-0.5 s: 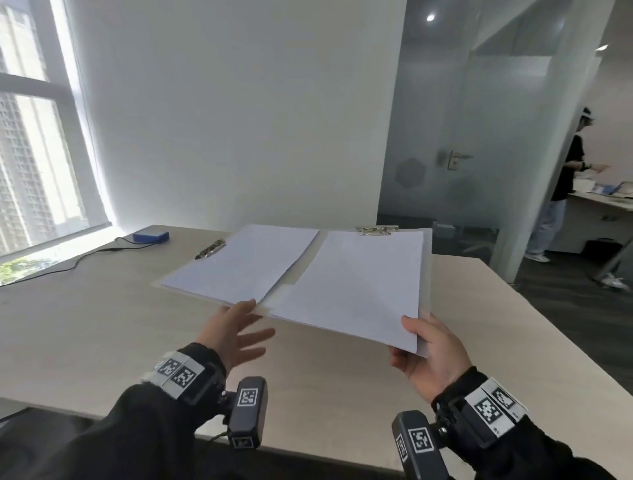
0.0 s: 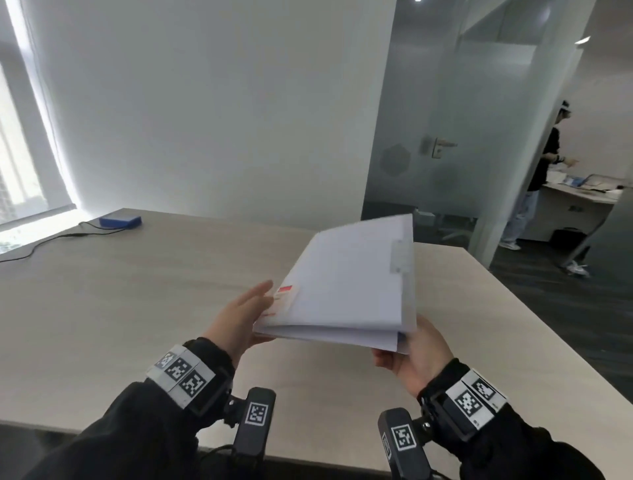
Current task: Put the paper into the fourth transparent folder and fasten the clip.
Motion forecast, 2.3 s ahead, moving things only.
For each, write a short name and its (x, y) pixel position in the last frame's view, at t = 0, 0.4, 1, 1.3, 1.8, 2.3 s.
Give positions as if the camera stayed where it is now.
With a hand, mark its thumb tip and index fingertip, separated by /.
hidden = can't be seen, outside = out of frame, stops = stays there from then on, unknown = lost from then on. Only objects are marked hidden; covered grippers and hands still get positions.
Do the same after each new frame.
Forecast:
transparent clip folder with white paper: (346, 282) (357, 303) (365, 257) (370, 248) (365, 253) (362, 257)
left hand: (275, 300)/(277, 283) (302, 326)/(303, 328) (334, 271)/(328, 264) (337, 261)/(339, 249) (334, 256)/(329, 250) (329, 258)/(320, 251)
right hand: (382, 317)/(371, 309) (395, 323)/(382, 316) (409, 289)/(404, 276) (408, 276)/(401, 265) (399, 266)/(400, 261) (404, 270)/(406, 261)

